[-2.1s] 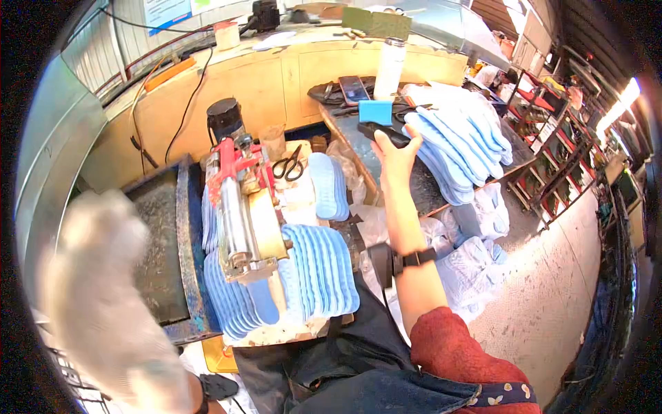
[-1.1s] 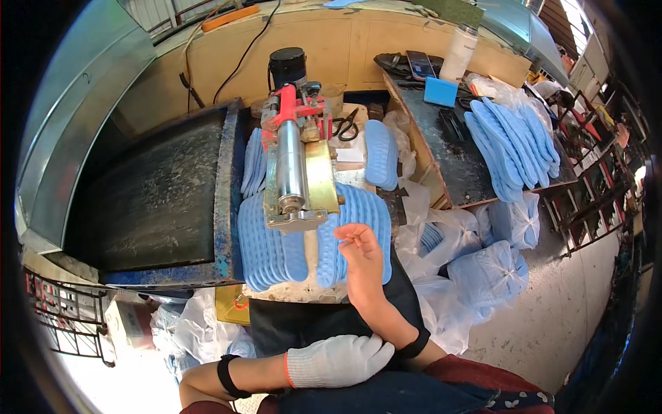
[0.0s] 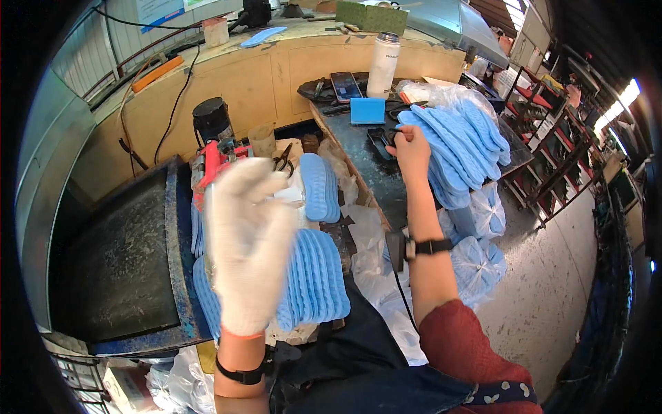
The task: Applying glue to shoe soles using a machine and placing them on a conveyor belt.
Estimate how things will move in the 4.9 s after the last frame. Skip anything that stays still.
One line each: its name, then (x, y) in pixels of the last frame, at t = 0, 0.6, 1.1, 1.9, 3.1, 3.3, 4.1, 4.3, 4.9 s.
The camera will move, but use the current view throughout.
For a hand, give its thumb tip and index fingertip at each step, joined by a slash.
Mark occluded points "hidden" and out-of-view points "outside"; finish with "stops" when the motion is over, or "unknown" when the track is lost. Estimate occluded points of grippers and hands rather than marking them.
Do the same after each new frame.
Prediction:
empty translucent plastic bag: (191, 383) (191, 383) (191, 383) (191, 383) (182, 394) (195, 375) (312, 329) (379, 275) hidden
left hand: (288, 209)/(257, 159) (141, 237)/(145, 223) (234, 306)/(232, 298) (195, 352)/(197, 348) outside outside/(221, 411) (326, 321)/(335, 309) (342, 310)/(343, 296) (295, 345)/(295, 334)
right hand: (395, 133)/(395, 131) (298, 360)/(259, 332) (308, 411)/(283, 411) (388, 128)/(384, 123) (216, 382)/(208, 364) (227, 404)/(221, 401) (339, 349)/(329, 313) (395, 283)/(387, 266) (348, 217)/(343, 202)

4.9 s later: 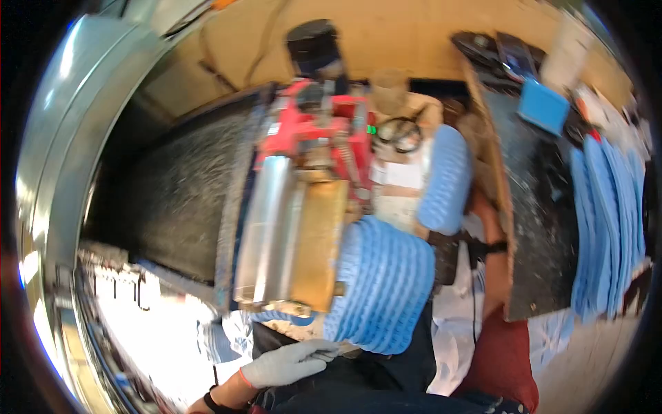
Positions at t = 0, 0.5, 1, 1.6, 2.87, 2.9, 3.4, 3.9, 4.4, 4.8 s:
tied bag of blue soles: (201, 344) (201, 344) (201, 344) (201, 344) (222, 337) (216, 342) (177, 335) (191, 300) (197, 297) (206, 296)
light blue shoe sole: hidden (256, 180) (240, 160) (271, 307) hidden hidden hidden hidden hidden hidden
left hand: (322, 363)/(333, 346) (247, 187)/(251, 179) (229, 178)/(229, 175) (266, 337)/(260, 330) (206, 335)/(208, 336) (206, 339)/(208, 339) (163, 337)/(166, 343) (197, 302)/(199, 302) (231, 280)/(229, 279) (227, 277)/(225, 274)
right hand: (464, 217)/(467, 197) (477, 276)/(480, 259) (447, 330)/(442, 316) (281, 328)/(270, 320) (192, 274)/(174, 250) (194, 275)/(173, 255) (194, 278)/(168, 264) (187, 286)/(165, 269) (179, 307)/(165, 295) (407, 327)/(409, 324)

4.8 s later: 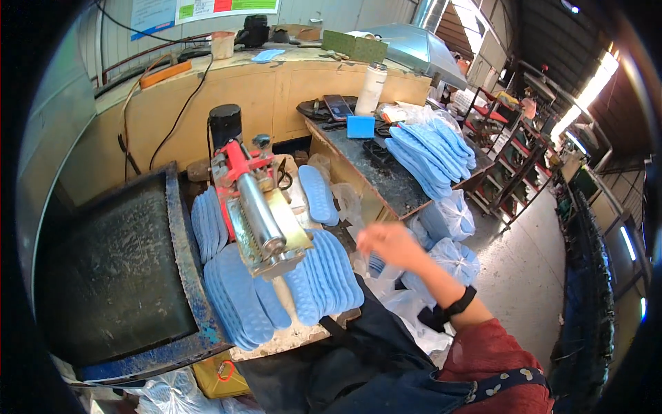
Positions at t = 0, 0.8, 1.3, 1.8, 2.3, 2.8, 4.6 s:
large black scissors: hidden (390, 128) (369, 124) (387, 162) (187, 394) (185, 392) (404, 187)
left hand: (176, 376)/(172, 375) outside/(186, 412) outside outside (179, 380)/(178, 380) (183, 392)/(182, 391) (206, 326)/(197, 317)
right hand: (359, 237)/(358, 244) (377, 124)/(386, 129) (366, 123)/(372, 130) (383, 171)/(368, 147) (200, 392)/(204, 387) (191, 391)/(201, 388) (406, 177)/(404, 169)

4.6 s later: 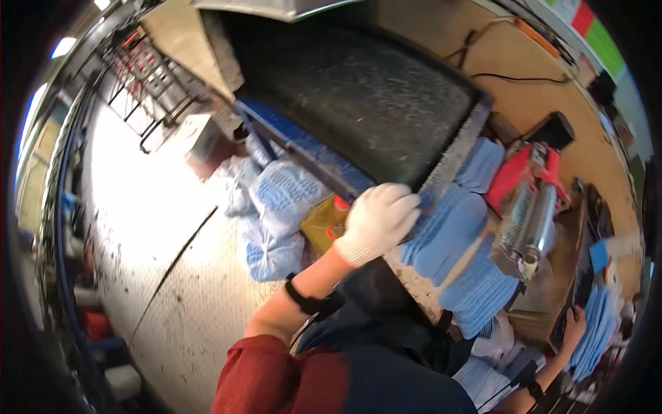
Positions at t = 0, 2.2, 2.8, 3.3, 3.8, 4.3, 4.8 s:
light blue shoe sole: hidden (528, 227) (474, 195) (389, 180) (377, 141) (369, 134) (369, 134)
light blue shoe sole: hidden hidden hidden hidden hidden (534, 242) (544, 227)
left hand: (406, 211)/(411, 200) (505, 145)/(521, 151) (464, 177)/(475, 193) (360, 143)/(389, 151) (353, 122)/(337, 118) (429, 152)/(423, 135) (533, 171)/(523, 144)
right hand: (569, 312)/(574, 305) (558, 387)/(564, 382) unknown

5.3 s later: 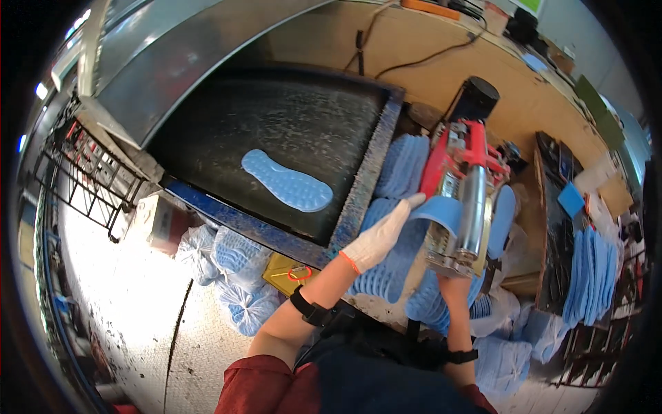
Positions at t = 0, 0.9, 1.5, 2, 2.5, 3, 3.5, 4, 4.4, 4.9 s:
light blue shoe sole: (422, 223) (333, 149) (291, 144) stops
light blue shoe sole: hidden (495, 272) (489, 216) (425, 207) (366, 197) (313, 116) (317, 112) stops
light blue shoe sole: hidden hidden hidden hidden hidden (499, 227) (484, 217) (435, 209) (396, 241) (321, 94)
left hand: (405, 203)/(419, 198) (268, 131)/(266, 132) (458, 166)/(451, 132) (414, 202)/(423, 179) (328, 160)/(357, 158) (291, 90)/(295, 107) (451, 162)/(451, 137) (418, 200)/(425, 184) (380, 197)/(409, 206) (296, 87)/(309, 96)
right hand: (441, 266)/(449, 253) (487, 267)/(492, 253) (498, 266)/(504, 258) (398, 262)/(410, 245) (471, 267)/(476, 256) (501, 257)/(507, 235) (491, 252)/(510, 234) (441, 274)/(449, 259) (436, 273)/(447, 258) (434, 279)/(445, 263)

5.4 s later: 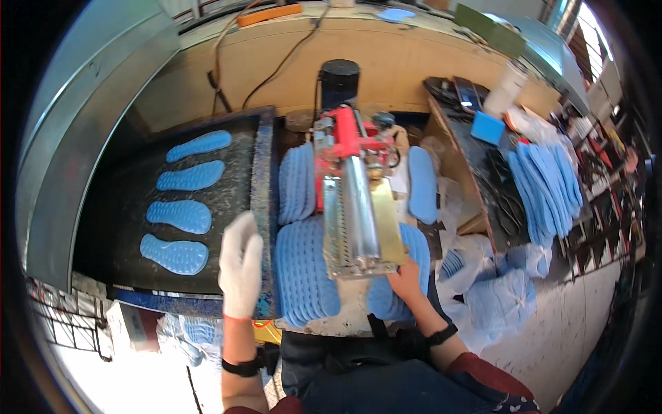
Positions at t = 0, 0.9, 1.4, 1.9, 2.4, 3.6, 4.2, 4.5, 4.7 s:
light blue shoe sole: hidden hidden hidden hidden hidden hidden hidden (398, 269) (419, 224)
left hand: (254, 236)/(250, 218) (261, 258)/(210, 238) (255, 256)/(239, 232) (262, 255)/(270, 252) (264, 256)/(270, 250) (268, 259)/(273, 253) (276, 258)/(277, 243) (270, 254)/(272, 241) (259, 256)/(259, 238)
right hand: (384, 264)/(390, 252) (375, 263)/(386, 259) (375, 262)/(387, 259) (376, 262)/(388, 260) (423, 208)/(435, 190) (471, 88)/(485, 87) (382, 267)/(391, 246) (385, 256)/(390, 247) (422, 240)/(421, 227)

